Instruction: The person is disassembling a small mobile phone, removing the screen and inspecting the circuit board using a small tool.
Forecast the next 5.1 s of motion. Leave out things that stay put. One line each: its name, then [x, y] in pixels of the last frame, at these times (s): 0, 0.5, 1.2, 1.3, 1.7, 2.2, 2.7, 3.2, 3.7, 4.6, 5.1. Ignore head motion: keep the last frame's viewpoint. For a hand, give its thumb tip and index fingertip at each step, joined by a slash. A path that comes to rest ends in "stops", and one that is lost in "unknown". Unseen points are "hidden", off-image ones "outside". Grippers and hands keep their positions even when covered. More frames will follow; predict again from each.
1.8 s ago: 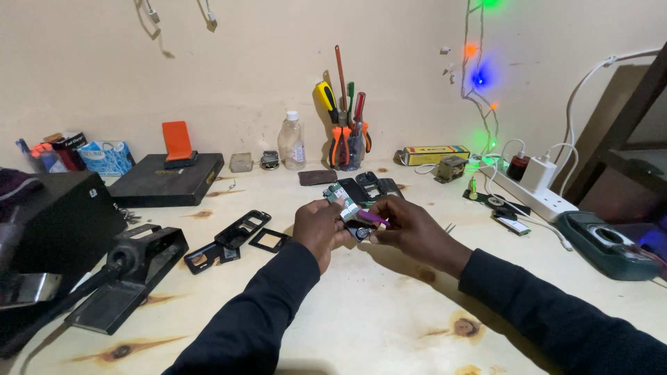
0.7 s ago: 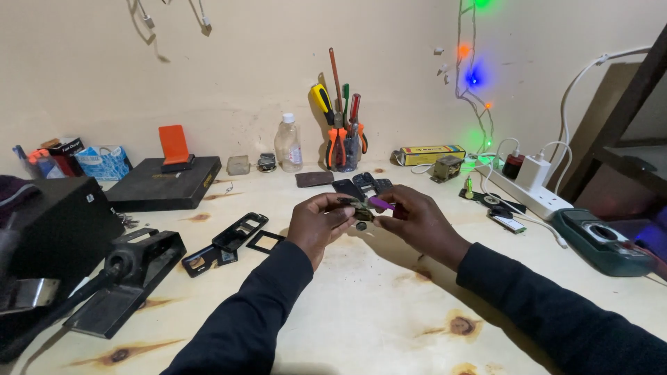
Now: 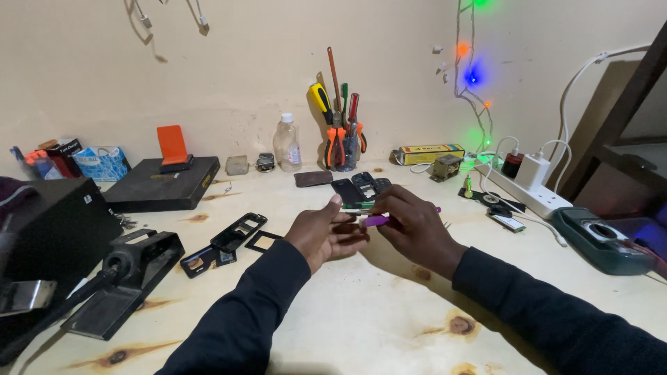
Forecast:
phone circuit board with white keypad sheet: [355, 211] [352, 227] [357, 231] [357, 231] [350, 228] [351, 235] [351, 241] [349, 244] [348, 245] [348, 237] [351, 240]
purple toothbrush: [382, 220] [385, 217] [383, 212] [384, 209] [371, 240] [389, 205] [383, 217] [379, 222] [379, 228] [373, 243] [371, 247]
left hand: [338, 199]/[353, 218] [352, 235]/[357, 208] [351, 242]/[364, 208] [349, 245]/[364, 210] [341, 229]/[358, 201] [351, 221]/[365, 208] [354, 235]/[366, 218] [356, 234]/[361, 218] [356, 236]/[361, 218] [355, 228]/[352, 211] [357, 228]/[354, 212]
right hand: [376, 219]/[371, 210] [379, 217]/[372, 203] [370, 226]/[373, 201] [374, 221]/[377, 201] [361, 242]/[357, 231] [385, 212]/[372, 194] [376, 231]/[366, 213] [373, 234]/[368, 224] [375, 235]/[368, 226] [369, 234]/[364, 224] [367, 238]/[364, 226]

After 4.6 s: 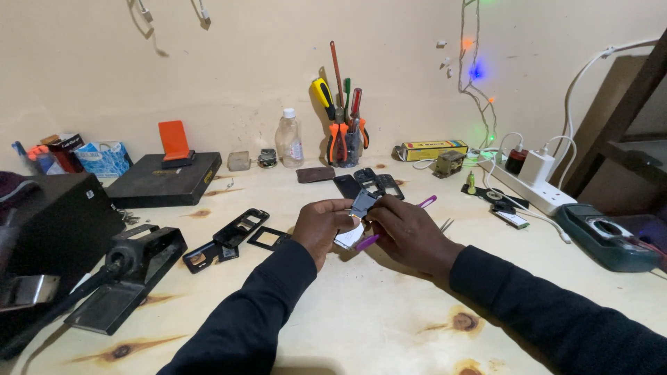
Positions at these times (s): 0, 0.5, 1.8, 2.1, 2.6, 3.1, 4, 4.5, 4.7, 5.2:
left hand: [357, 224]/[353, 206] [359, 224]/[355, 208] [362, 222]/[358, 205] [362, 223]/[359, 204] [362, 222]/[360, 204] [360, 225]/[363, 208] [367, 230]/[368, 209] [358, 222]/[358, 209] stops

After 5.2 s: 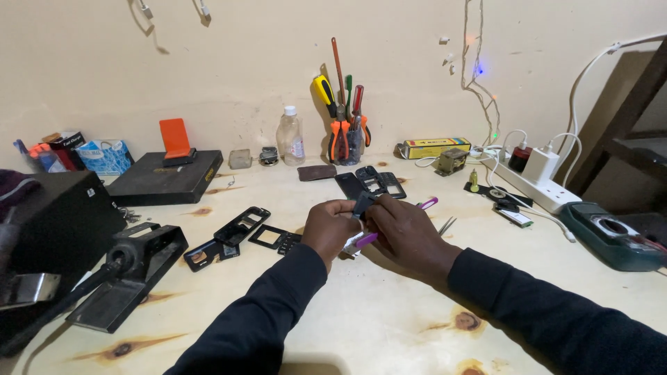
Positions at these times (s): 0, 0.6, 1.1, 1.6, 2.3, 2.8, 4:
purple toothbrush: [373, 236] [375, 233] [375, 232] [377, 231] [387, 221] [383, 218] [379, 240]
right hand: [371, 234]/[367, 219] [368, 232]/[367, 218] [368, 229]/[368, 217] [369, 228]/[370, 217] [378, 213]/[371, 202] [377, 218]/[365, 211] [370, 229]/[364, 218]

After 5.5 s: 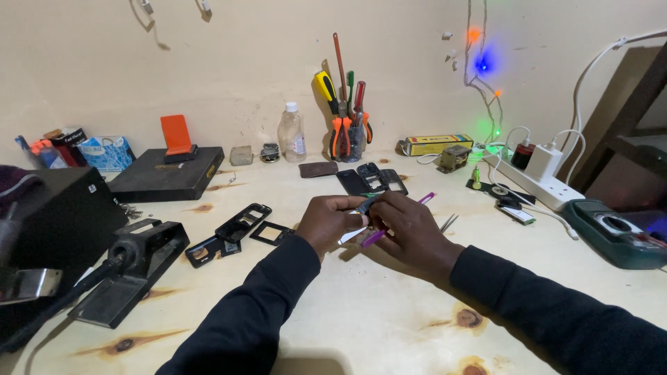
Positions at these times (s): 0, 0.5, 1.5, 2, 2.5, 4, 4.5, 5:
phone circuit board with white keypad sheet: [351, 232] [348, 229] [349, 234] [349, 236] [345, 239] stops
right hand: [368, 230]/[367, 218] [373, 218]/[372, 212] [370, 228]/[368, 218] [370, 232]/[368, 221] [364, 235]/[363, 225] [361, 237]/[365, 227] [367, 231]/[370, 225] [366, 231]/[367, 224]

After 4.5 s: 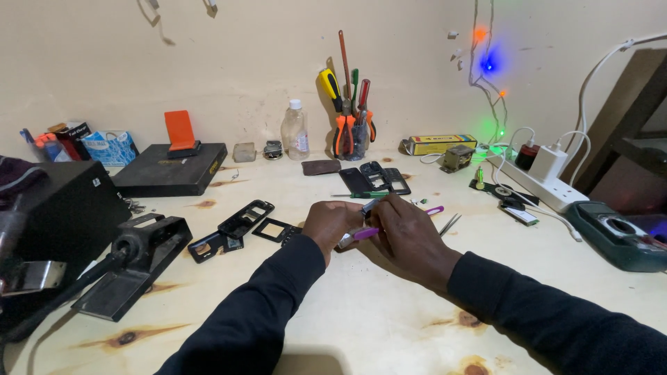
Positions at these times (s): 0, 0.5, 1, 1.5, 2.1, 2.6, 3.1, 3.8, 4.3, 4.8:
left hand: [376, 221]/[369, 211] [370, 216]/[363, 208] [371, 216]/[365, 207] [366, 216]/[368, 210] [365, 219]/[366, 214] [367, 218]/[362, 210] [362, 217]/[360, 209] [366, 218]/[368, 211] [366, 217]/[364, 214] [371, 211]/[367, 211]

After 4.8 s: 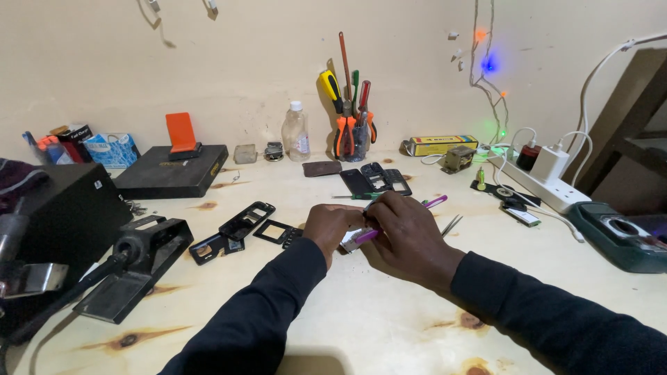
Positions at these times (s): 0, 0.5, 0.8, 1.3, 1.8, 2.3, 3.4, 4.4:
phone circuit board with white keypad sheet: [350, 239] [352, 246] [348, 240] [357, 242] [356, 233] [358, 239] [364, 239] [358, 244]
purple toothbrush: [375, 233] [375, 230] [378, 227] [381, 224] [397, 201] [384, 221] [388, 216] [382, 217]
right hand: [366, 232]/[364, 219] [370, 228]/[372, 220] [372, 226]/[371, 218] [375, 223]/[370, 215] [387, 201]/[384, 201] [373, 219]/[373, 209] [379, 215]/[373, 205] [381, 216]/[376, 211]

